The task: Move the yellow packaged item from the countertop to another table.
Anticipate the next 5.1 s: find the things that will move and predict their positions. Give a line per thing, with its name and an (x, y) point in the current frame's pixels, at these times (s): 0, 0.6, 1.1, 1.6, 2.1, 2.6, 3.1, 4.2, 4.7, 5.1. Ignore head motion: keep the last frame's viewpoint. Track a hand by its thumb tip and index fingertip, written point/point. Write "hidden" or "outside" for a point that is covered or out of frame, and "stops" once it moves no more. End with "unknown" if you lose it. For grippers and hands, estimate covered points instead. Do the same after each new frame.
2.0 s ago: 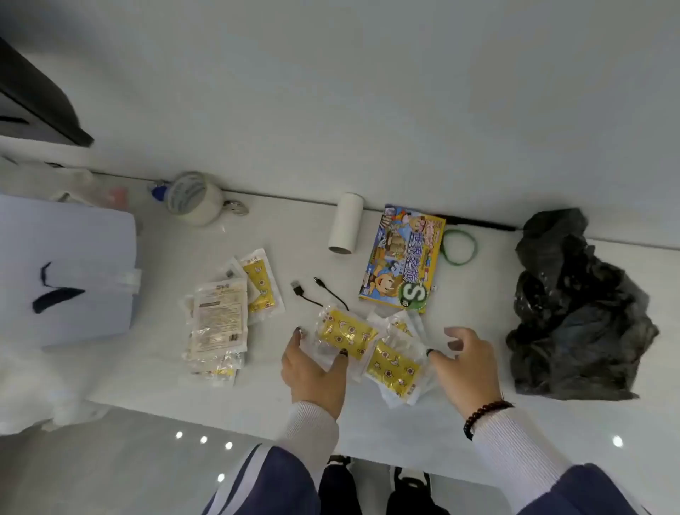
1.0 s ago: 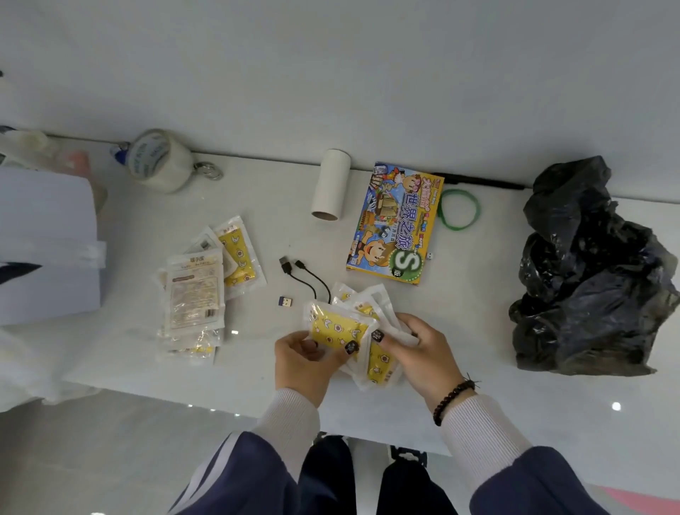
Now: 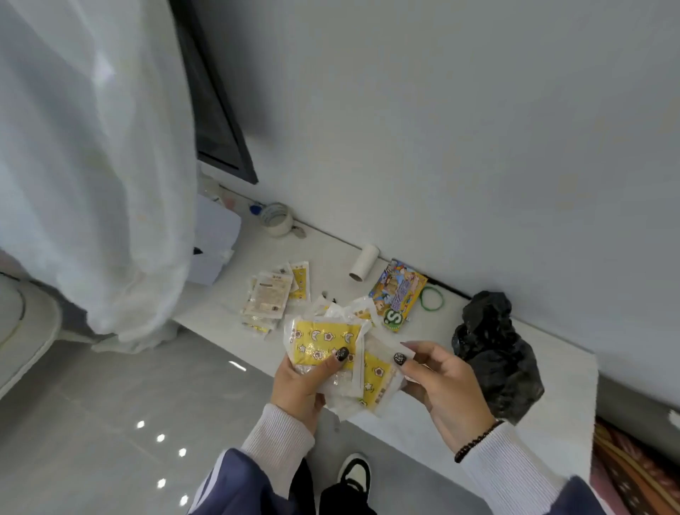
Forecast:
bunch of yellow packets: (340, 357) outside outside outside outside outside outside outside outside outside
left hand: (348, 366)/(332, 340) outside/(23, 485) unknown
right hand: (396, 362)/(395, 350) (148, 490)/(139, 465) outside outside outside outside outside outside outside outside

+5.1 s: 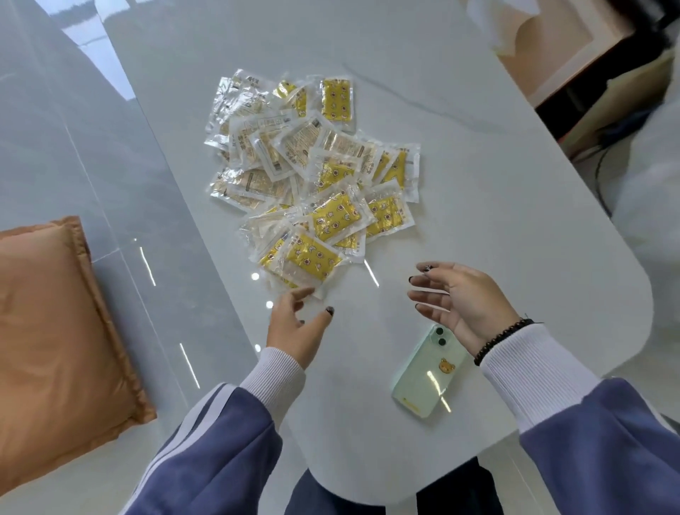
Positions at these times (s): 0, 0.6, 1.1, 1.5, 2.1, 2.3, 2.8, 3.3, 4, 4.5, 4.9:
left hand: (329, 308)/(314, 287) (531, 419)/(561, 398) outside outside outside outside outside outside outside outside outside
right hand: (425, 272)/(414, 266) (650, 411)/(643, 401) outside unknown

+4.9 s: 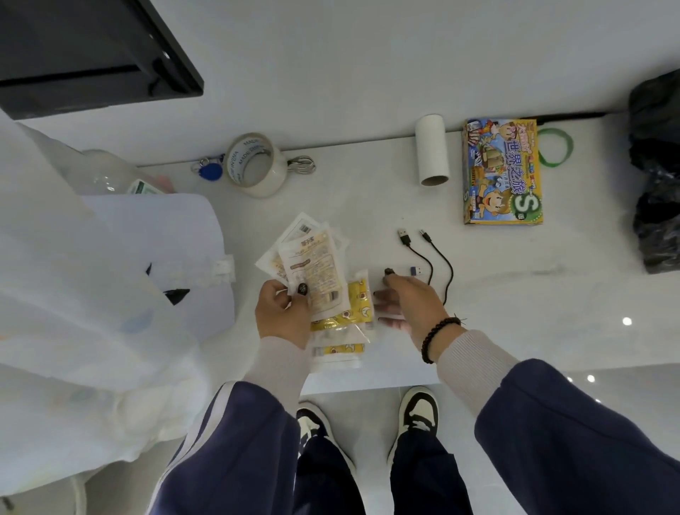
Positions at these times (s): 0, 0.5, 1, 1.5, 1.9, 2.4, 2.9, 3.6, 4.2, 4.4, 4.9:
bunch of yellow and white packets: (321, 289) (332, 354) (395, 464) outside hidden hidden hidden hidden outside outside outside
left hand: (302, 287)/(296, 289) (307, 344)/(308, 335) outside/(302, 504) unknown
right hand: (383, 275)/(379, 285) (359, 284)/(361, 282) (482, 429)/(464, 375) unknown

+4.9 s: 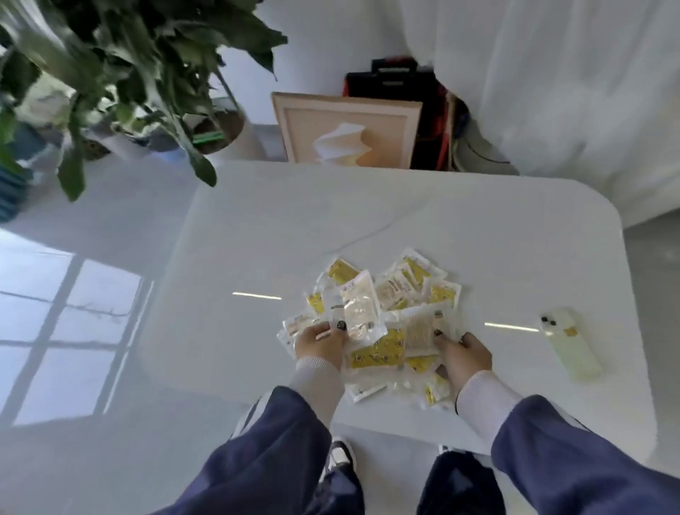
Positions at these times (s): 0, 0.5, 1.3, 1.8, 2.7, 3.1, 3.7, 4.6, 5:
bunch of yellow and white packets: (385, 331) (376, 319) (386, 331) stops
white drawer with metal handle: hidden hidden hidden (355, 424) (355, 424) (355, 424) (357, 416) (358, 436) (359, 440)
left hand: (340, 323)/(335, 323) (341, 303)/(332, 301) (345, 382)/(355, 374) (348, 390)/(353, 385) (352, 392)/(356, 386) (343, 408)/(348, 398) (314, 441)/(323, 423) (317, 463)/(322, 439) (317, 484)/(322, 465)
right hand: (434, 338)/(436, 334) (409, 331)/(420, 345) (400, 386)/(394, 376) (381, 393)/(378, 376) (376, 391)/(371, 377) (382, 408)/(377, 392) (355, 446)/(350, 427) (350, 489)/(341, 469) (365, 498)/(361, 480)

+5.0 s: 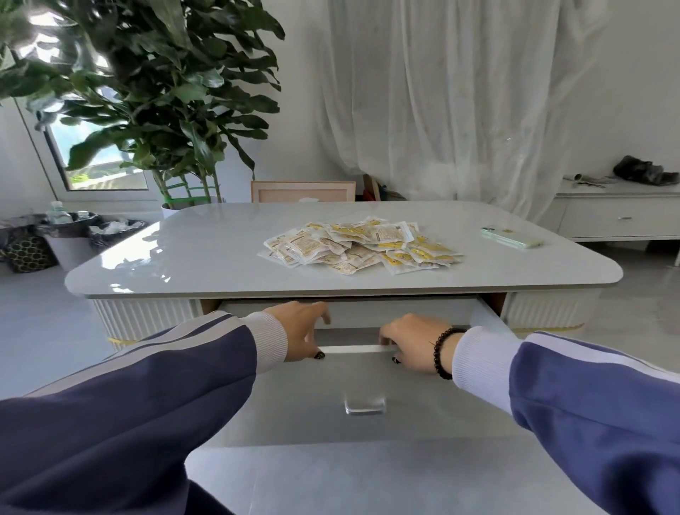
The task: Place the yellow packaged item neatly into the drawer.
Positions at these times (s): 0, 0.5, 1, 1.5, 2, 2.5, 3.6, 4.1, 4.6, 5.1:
white drawer with metal handle: (365, 374) (369, 384) (352, 341) stops
small stack of yellow packets: hidden hidden hidden hidden hidden (373, 256) (343, 247) (346, 246) (351, 249) (355, 255)
left hand: (323, 350)/(327, 323) (334, 337)/(333, 333) (348, 273)/(350, 274) (367, 262)/(364, 259) (353, 254)/(352, 248) (342, 240)/(344, 246) (326, 245)/(319, 234) (326, 243)/(333, 230) (346, 257)/(336, 227) (348, 256)/(346, 228)
right hand: (395, 349)/(383, 341) (386, 368)/(387, 359) (431, 270)/(424, 270) (405, 257)/(423, 241) (419, 244)/(418, 240) (379, 248)/(379, 249) (376, 248)/(371, 235) (357, 246)/(375, 217) (368, 250)/(365, 232) (367, 240)/(360, 243)

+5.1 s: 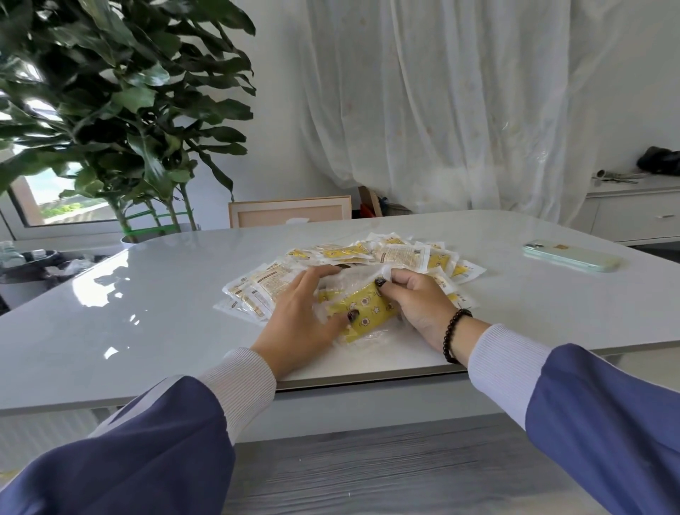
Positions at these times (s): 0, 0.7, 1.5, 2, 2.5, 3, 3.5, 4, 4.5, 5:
small stack of yellow packets: (359, 307) (347, 310) (321, 282) (319, 290) (326, 296) (319, 291) (321, 296) (324, 294) (337, 295) (320, 287)
small stack of yellow packets: hidden (439, 289) (412, 292) (419, 283) (423, 295) (428, 287) (410, 289) (435, 280) (427, 296) (432, 283)
left hand: (349, 311)/(342, 267) (337, 290)/(335, 299) (320, 292)/(318, 294) (320, 294)/(297, 254) (326, 301)/(307, 268) (319, 294)/(299, 277) (323, 298)/(305, 265) (323, 299)/(307, 268) (335, 306)/(321, 267) (310, 291)/(305, 250)
right hand: (376, 282)/(365, 287) (373, 278)/(378, 296) (418, 269)/(438, 259) (433, 287)/(444, 267) (418, 275)/(439, 279) (446, 295)/(454, 243) (419, 302)/(419, 270) (448, 272)/(471, 254) (430, 307)/(429, 260) (441, 291)/(430, 249)

